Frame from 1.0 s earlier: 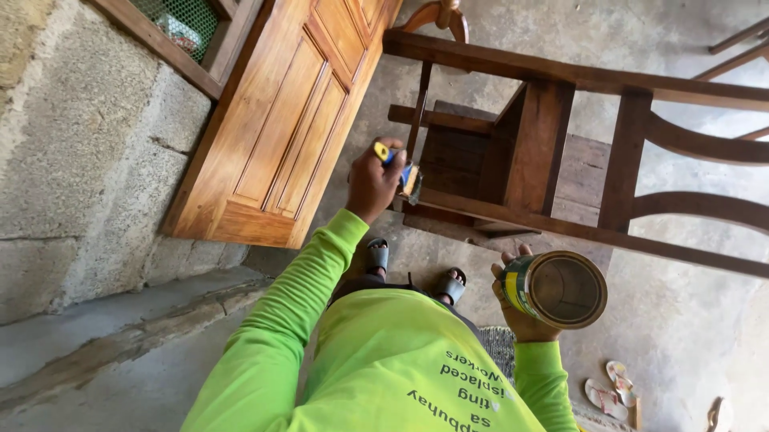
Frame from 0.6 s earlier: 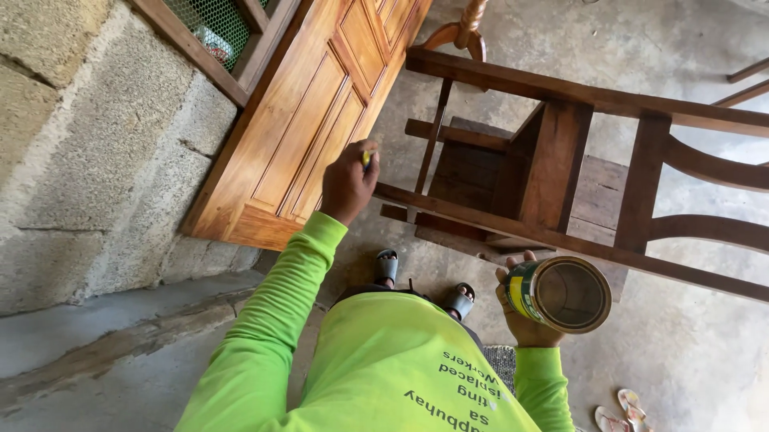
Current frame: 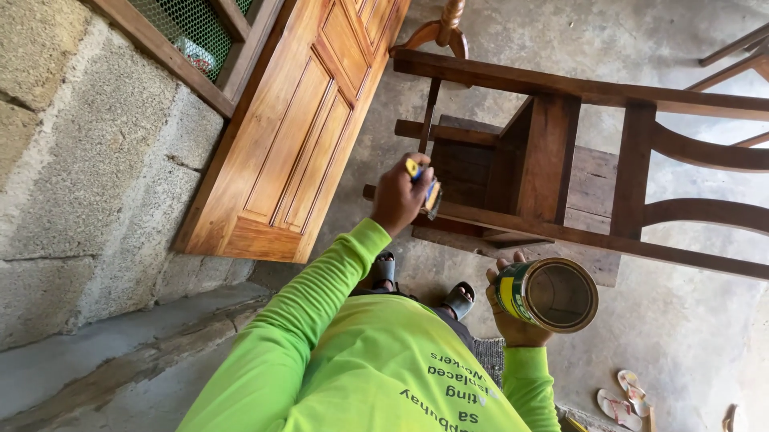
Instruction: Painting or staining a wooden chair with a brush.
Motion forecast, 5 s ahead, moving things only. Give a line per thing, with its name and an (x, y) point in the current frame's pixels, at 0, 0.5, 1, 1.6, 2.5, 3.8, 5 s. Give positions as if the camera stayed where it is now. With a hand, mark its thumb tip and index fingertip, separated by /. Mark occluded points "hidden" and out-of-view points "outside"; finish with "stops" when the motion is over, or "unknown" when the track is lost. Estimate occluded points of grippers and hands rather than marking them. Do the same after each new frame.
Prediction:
blue and yellow paintbrush: (423, 185) (347, 163) (404, 186) (380, 181) (455, 190) (437, 186) (356, 163)
open green and yellow tin can: (549, 294) (542, 284) (555, 298) (558, 292) (573, 295) (521, 282) (575, 271)
left hand: (430, 168)/(426, 161) (361, 153)/(357, 145) (419, 181)/(415, 172) (384, 161)/(378, 159) (463, 171)/(458, 167) (443, 187)/(432, 184) (364, 156)/(355, 162)
right hand: (563, 284)/(517, 256) (556, 275)/(510, 248) (571, 287)/(523, 260) (576, 282)/(526, 254) (585, 288)/(546, 264) (536, 301)/(492, 281) (588, 262)/(538, 241)

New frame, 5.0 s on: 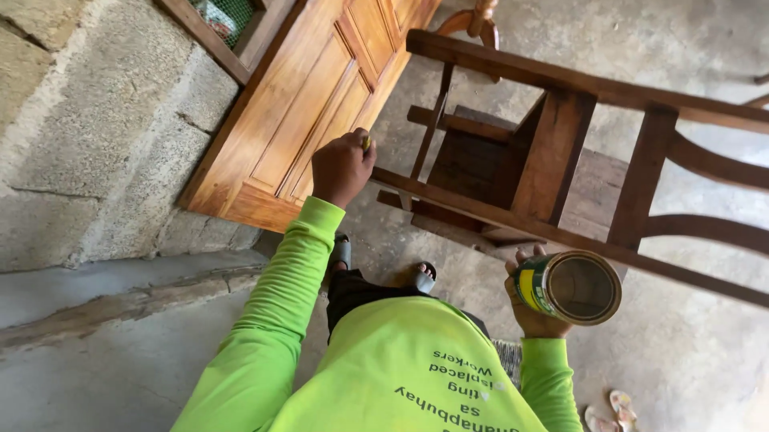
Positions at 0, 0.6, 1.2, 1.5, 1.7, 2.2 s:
blue and yellow paintbrush: (365, 146) (432, 167) (350, 149) (384, 158) (391, 166) (362, 157)
open green and yellow tin can: (570, 287) (564, 319) (557, 313) stops
left hand: (374, 141)/(364, 145) (439, 156)/(431, 160) (359, 138)/(350, 145) (390, 147)/(384, 152) (396, 156)/(390, 162) (375, 150)/(370, 156)
right hand: (584, 280)/(537, 251) (574, 309)/(535, 276) (569, 306)/(530, 272) (565, 308)/(526, 273) (565, 309)/(525, 272) (570, 301)/(527, 271)

